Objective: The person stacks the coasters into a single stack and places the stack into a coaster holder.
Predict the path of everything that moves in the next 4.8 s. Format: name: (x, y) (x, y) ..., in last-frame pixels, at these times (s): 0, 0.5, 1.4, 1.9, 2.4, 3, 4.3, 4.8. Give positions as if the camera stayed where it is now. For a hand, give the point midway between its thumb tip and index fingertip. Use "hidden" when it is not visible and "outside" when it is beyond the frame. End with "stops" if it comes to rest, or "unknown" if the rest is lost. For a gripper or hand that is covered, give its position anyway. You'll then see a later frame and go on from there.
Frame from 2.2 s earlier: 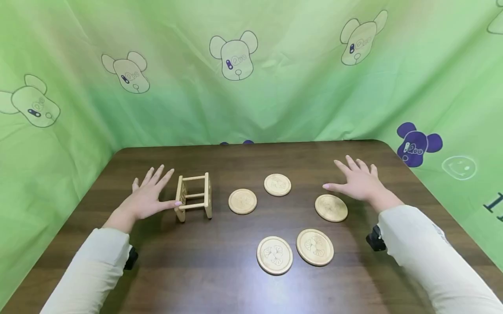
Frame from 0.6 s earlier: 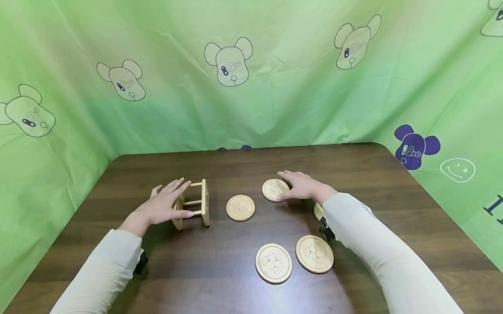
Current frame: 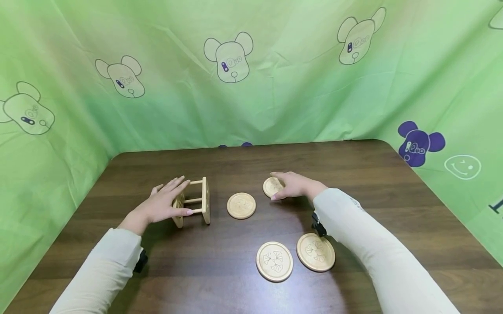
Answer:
round wooden coaster: (276, 188) (275, 188) (275, 190) (278, 196) (282, 204) (284, 210) stops
right hand: (284, 185) (284, 187) (285, 190) (289, 195) (293, 204) (293, 212) (299, 210) (311, 210)

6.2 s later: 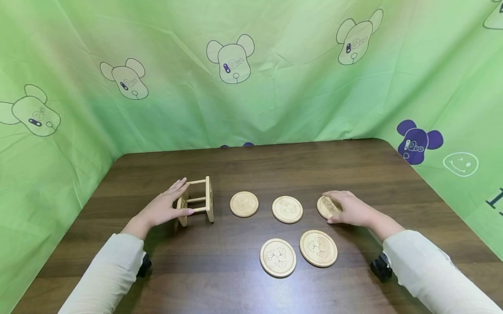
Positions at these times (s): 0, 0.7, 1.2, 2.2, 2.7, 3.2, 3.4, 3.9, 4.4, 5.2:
round wooden coaster: (331, 208) (329, 206) (325, 205) (307, 202) (299, 202) (293, 204) (290, 205) (287, 208) stops
right hand: (338, 208) (338, 208) (334, 206) (316, 202) (307, 203) (302, 205) (299, 206) (296, 209) unknown

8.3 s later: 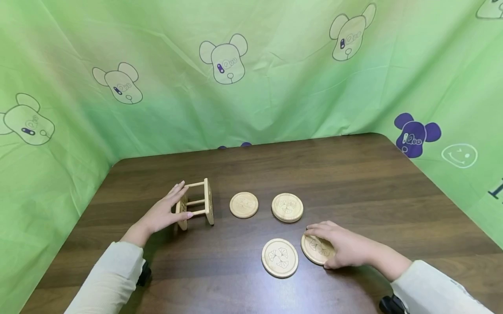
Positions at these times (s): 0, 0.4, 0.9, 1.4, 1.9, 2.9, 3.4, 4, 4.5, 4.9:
round wooden coaster: (318, 248) (316, 243) (309, 222) (295, 209) (290, 204) (287, 203) (286, 202) (288, 197) stops
right hand: (328, 249) (326, 242) (318, 223) (304, 210) (299, 204) (297, 205) (295, 205) (285, 199) (269, 201) (260, 202)

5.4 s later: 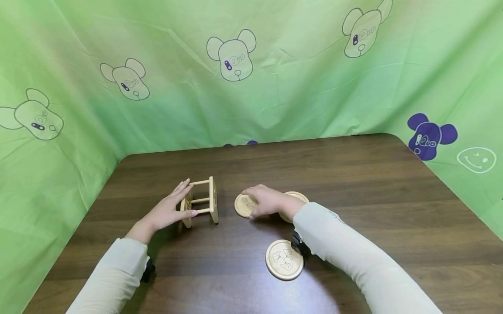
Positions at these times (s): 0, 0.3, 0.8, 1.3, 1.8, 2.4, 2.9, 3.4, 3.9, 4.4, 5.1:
round wooden coaster: (248, 205) (248, 205) (248, 206) (249, 206) (259, 203) (271, 202) (283, 203) (292, 203) stops
right hand: (260, 205) (258, 205) (259, 207) (261, 206) (270, 203) (282, 201) (294, 202) (304, 202) stops

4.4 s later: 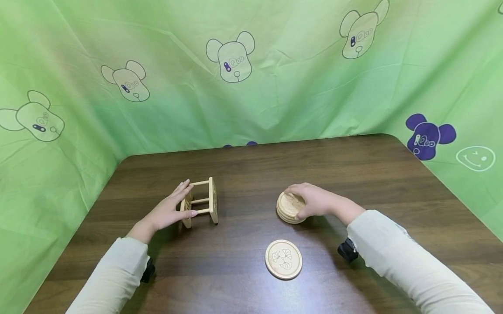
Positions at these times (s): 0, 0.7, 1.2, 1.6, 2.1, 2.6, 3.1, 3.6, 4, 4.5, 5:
round wooden coaster: (283, 259) (283, 259) (283, 259) (283, 259) (283, 259) (283, 259) (283, 259) (283, 260) (284, 261) (283, 260) (285, 246)
right hand: (305, 204) (304, 202) (302, 206) (299, 218) (297, 234) (293, 248) (293, 261) (293, 264) (295, 263) (294, 262) (297, 247)

